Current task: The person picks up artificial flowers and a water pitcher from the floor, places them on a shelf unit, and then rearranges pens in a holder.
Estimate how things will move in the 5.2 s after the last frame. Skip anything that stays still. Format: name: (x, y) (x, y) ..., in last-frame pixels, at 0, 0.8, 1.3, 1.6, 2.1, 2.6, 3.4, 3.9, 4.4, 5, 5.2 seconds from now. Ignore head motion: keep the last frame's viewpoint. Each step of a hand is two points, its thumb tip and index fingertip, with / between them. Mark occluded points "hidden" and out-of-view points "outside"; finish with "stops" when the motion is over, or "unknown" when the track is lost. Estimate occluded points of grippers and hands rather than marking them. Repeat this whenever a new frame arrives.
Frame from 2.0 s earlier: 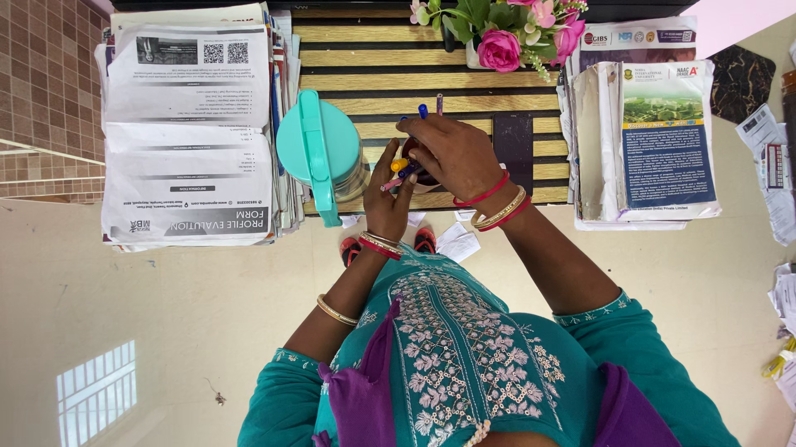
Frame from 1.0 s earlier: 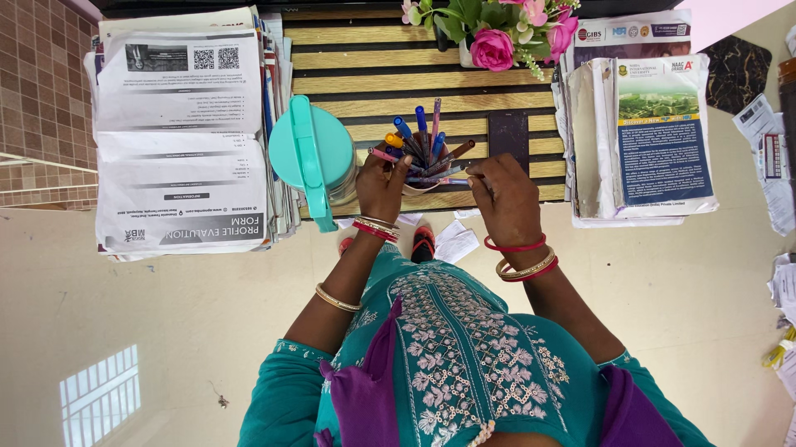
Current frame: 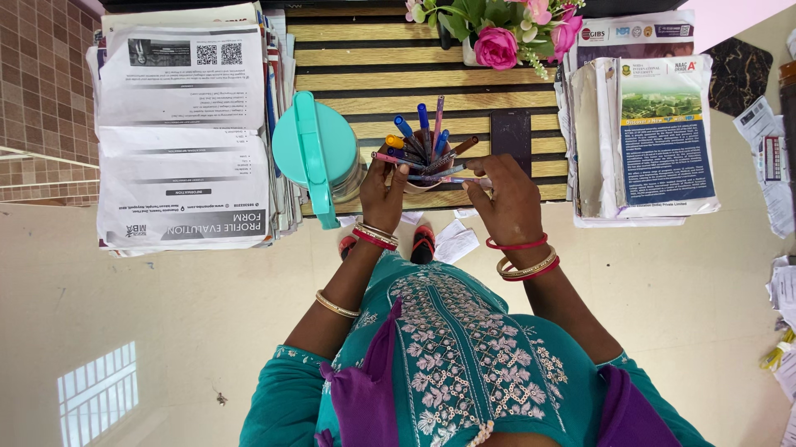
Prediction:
left hand: (406, 165)/(392, 143) (430, 197)/(395, 157) stops
right hand: (467, 182)/(471, 164) (483, 149)/(486, 133) (461, 146)/(458, 132) (426, 178)/(422, 170) (462, 152)/(460, 144) (470, 158)/(472, 148) (471, 137)/(470, 128) (450, 141)/(453, 135) (456, 145)/(456, 129) (442, 141)/(440, 126) (428, 149)/(426, 133)

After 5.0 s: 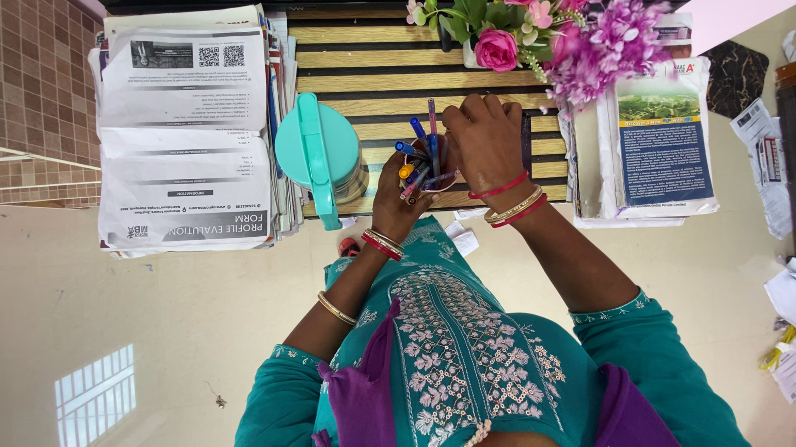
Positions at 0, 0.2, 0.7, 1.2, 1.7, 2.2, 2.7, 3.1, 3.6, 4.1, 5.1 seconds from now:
purple artificial flower bunch: (609, 50) (609, 50) (609, 50) (609, 50) (609, 50) (678, 5) outside outside outside outside outside
pink pen holder with pens: (429, 166) (425, 169) (430, 169) (434, 167) (437, 146) stops
patterned pencil with white cap: hidden hidden hidden (477, 172) (502, 176) stops
left hand: (437, 197)/(402, 151) (437, 198)/(403, 151) (434, 202)/(400, 152) (426, 199)/(403, 153) (494, 241)/(484, 225) (665, 122)/(658, 86) outside outside outside outside outside
right hand: (448, 138)/(446, 123) (434, 146)/(431, 130) (448, 135)/(453, 124) (475, 197)/(473, 180) (617, 111)/(667, 68) outside outside outside outside outside outside

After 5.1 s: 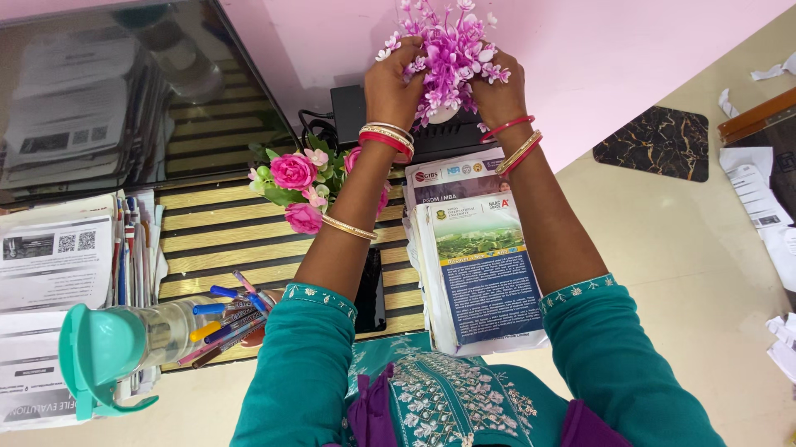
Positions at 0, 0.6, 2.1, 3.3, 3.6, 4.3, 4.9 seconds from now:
purple artificial flower bunch: (445, 60) (441, 58) (414, 137) hidden hidden hidden hidden
pink pen holder with pens: (252, 318) (252, 318) (252, 318) (284, 355) (264, 375) (279, 340) (282, 343)
left hand: (423, 72)/(420, 50) (413, 47)/(387, 9) (389, 368)/(393, 347) (303, 385)/(263, 345) (276, 406)/(228, 367) (254, 349)/(242, 333) (263, 353)/(255, 325)
right hand: (471, 68)/(467, 57) (486, 59)/(495, 17) (415, 281)/(409, 278) (295, 372)/(300, 358) (273, 362)/(272, 340) (269, 374)/(278, 368) (268, 363)/(269, 360)

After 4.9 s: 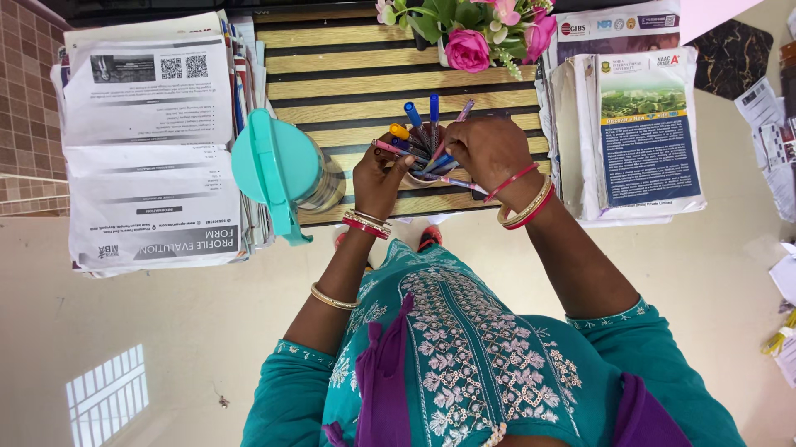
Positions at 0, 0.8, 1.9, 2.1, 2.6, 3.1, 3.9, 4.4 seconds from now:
left hand: (413, 156)/(396, 132) (406, 161)/(394, 130) (427, 191)/(399, 141) (427, 191)/(400, 143) (436, 181)/(396, 134) (434, 181)/(395, 130) (427, 162)/(402, 119) (430, 168)/(401, 118)
right hand: (448, 148)/(446, 147) (407, 157)/(408, 148) (479, 146)/(487, 118) (459, 137)/(467, 109) (435, 160)/(436, 144) (435, 150)/(440, 138) (446, 105)/(444, 94) (468, 142)/(474, 124)

